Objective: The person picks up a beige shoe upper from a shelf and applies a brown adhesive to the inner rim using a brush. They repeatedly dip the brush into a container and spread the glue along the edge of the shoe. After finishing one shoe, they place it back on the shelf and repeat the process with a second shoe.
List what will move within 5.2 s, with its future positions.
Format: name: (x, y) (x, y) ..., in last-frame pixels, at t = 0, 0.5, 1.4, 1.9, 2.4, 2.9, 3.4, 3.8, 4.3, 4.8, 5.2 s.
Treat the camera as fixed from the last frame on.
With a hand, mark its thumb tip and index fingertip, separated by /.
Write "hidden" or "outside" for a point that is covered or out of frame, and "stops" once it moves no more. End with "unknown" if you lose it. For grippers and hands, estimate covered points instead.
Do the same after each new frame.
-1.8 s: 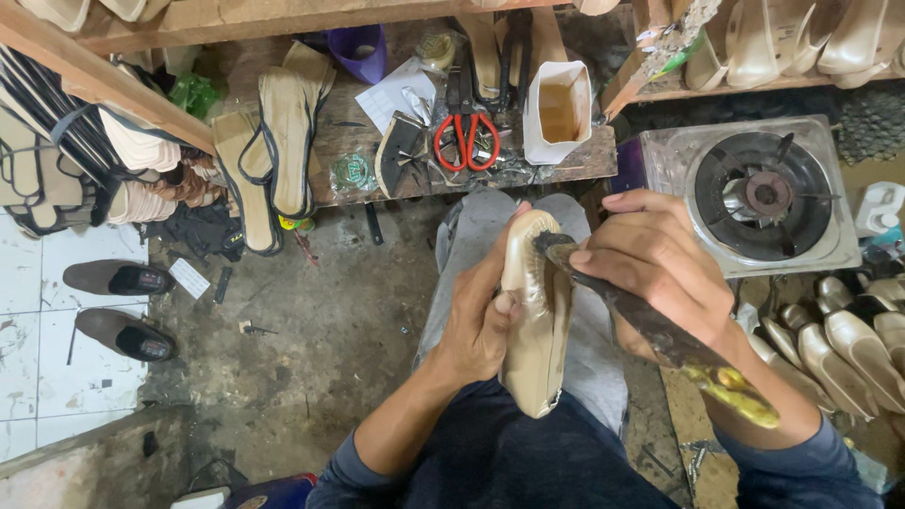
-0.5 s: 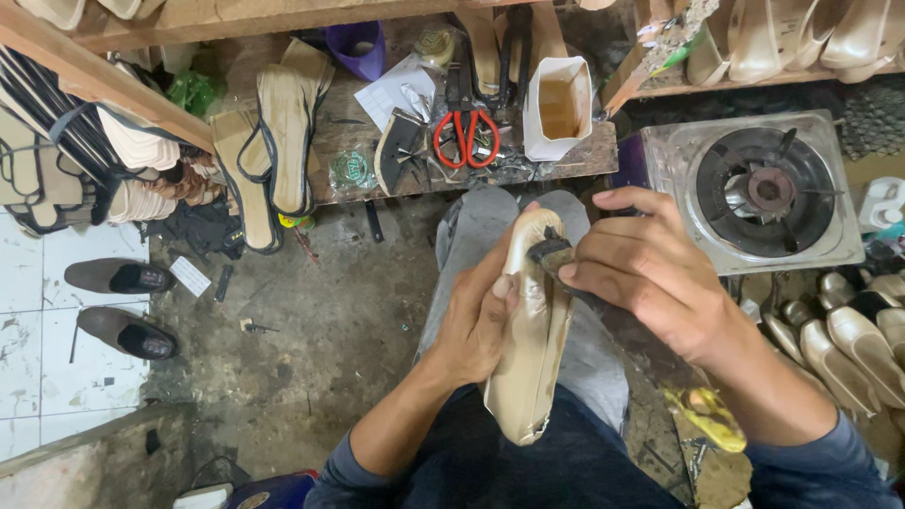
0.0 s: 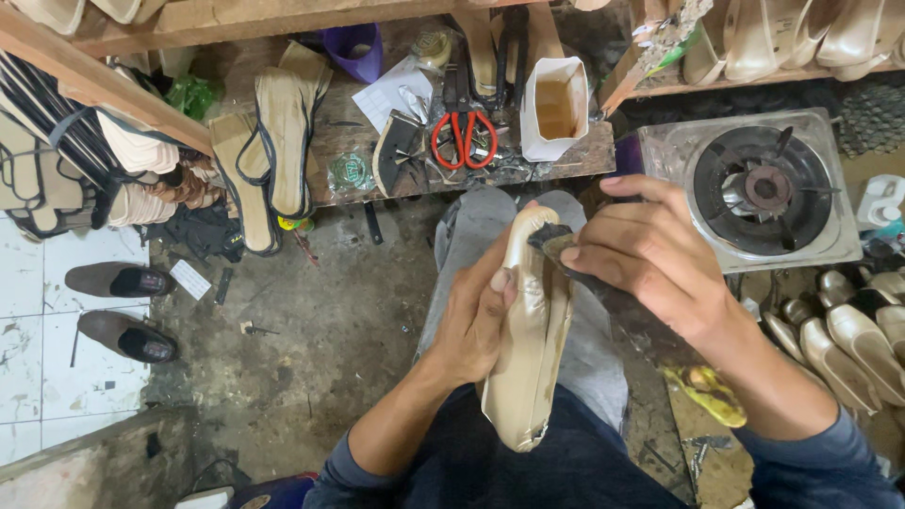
beige shoe upper: (526, 331) (527, 333) (524, 310) (520, 309) (511, 324) (511, 322) (502, 316) (505, 311) (510, 295) (517, 303) (518, 319)
dark glue brush with yellow handle tip: (636, 322) (634, 321) (740, 329) (747, 333) (674, 231) (592, 232) (607, 89) (566, 105) (630, 88) (651, 248) (640, 288)
left hand: (502, 279)/(530, 214) (505, 277)/(529, 222) (458, 289)/(537, 227) (463, 277)/(540, 224) (446, 270)/(540, 234) (456, 274)/(527, 241) (442, 234)/(518, 233) (459, 244)/(516, 238) (465, 238)/(483, 202) (487, 255)/(496, 196) (492, 256)/(505, 204)
right hand: (583, 283)/(573, 248) (580, 280)/(574, 249) (626, 300)/(644, 274) (644, 316)/(656, 284) (618, 248)/(637, 171) (568, 268)/(570, 172) (581, 106)/(588, 91) (558, 126)/(574, 116) (601, 127)/(611, 123) (574, 237)/(584, 214) (574, 257)/(580, 238)

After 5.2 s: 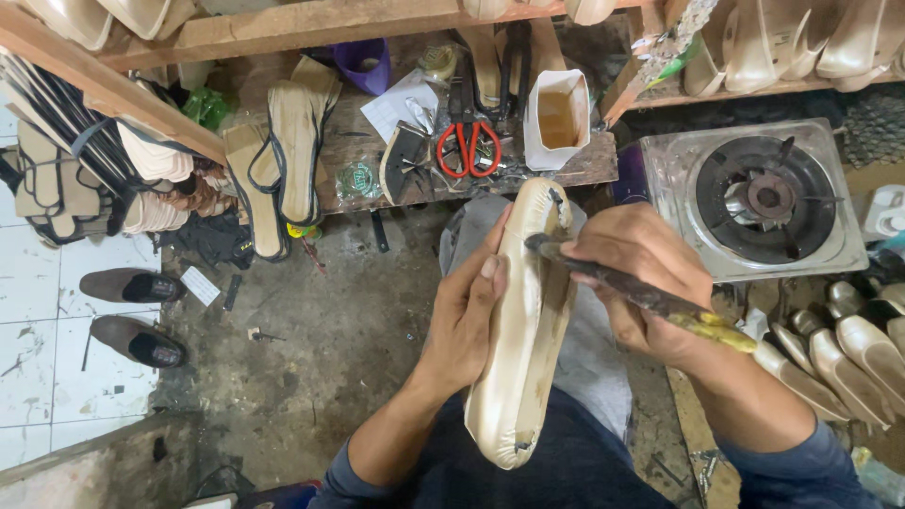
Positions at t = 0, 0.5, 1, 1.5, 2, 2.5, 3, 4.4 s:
beige shoe upper: (520, 324) (518, 328) (519, 331) (520, 329) (512, 312) (491, 276) (505, 280) (509, 295)
dark glue brush with yellow handle tip: (639, 293) (625, 315) (618, 335) (660, 225) (584, 102) (594, 110) (610, 223) (626, 246)
left hand: (495, 262)/(508, 212) (490, 262)/(507, 214) (487, 262)/(507, 218) (495, 272)/(511, 223) (471, 271)/(506, 229) (455, 253)/(477, 222) (482, 264)/(488, 216) (486, 272)/(498, 224)
right hand: (574, 263)/(580, 244) (572, 291)/(567, 251) (580, 311)/(562, 268) (569, 240)/(561, 219) (574, 125)/(586, 114) (588, 133)/(600, 121) (560, 237)/(560, 211) (567, 242)/(562, 219)

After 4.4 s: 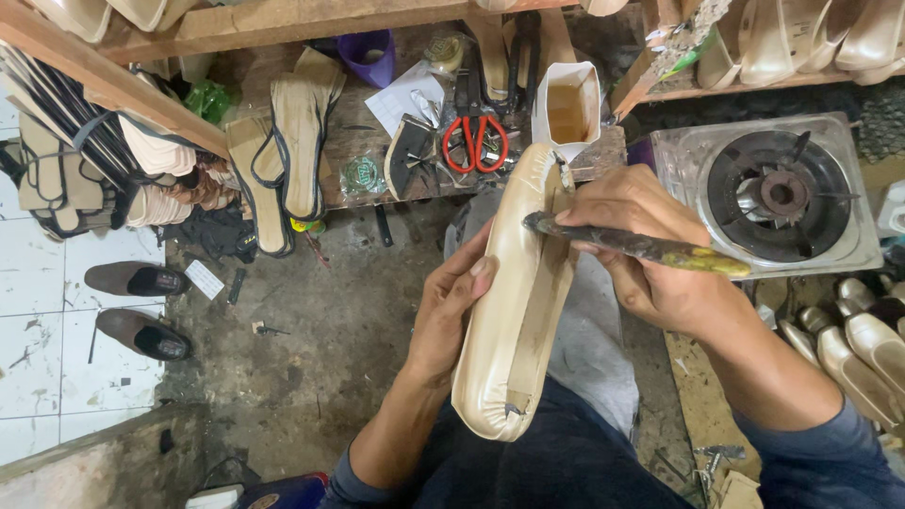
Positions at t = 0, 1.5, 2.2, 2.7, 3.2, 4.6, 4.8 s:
beige shoe upper: (515, 293) (514, 282) (512, 273) (513, 263) (512, 258) (520, 266) (520, 270)
dark glue brush with yellow handle tip: (636, 245) (622, 291) (617, 348) (607, 374) (593, 437) (623, 219) (628, 204)
left hand: (491, 270)/(503, 221) (485, 259)/(496, 215) (481, 254)/(486, 209) (482, 243)/(487, 200) (482, 242)/(487, 199) (496, 256)/(496, 202) (497, 256)/(497, 205)
right hand: (575, 240)/(571, 217) (566, 276)/(564, 245) (572, 334)/(556, 290) (556, 342)/(546, 298) (558, 380)/(540, 348) (583, 278)/(577, 264) (591, 263)/(584, 252)

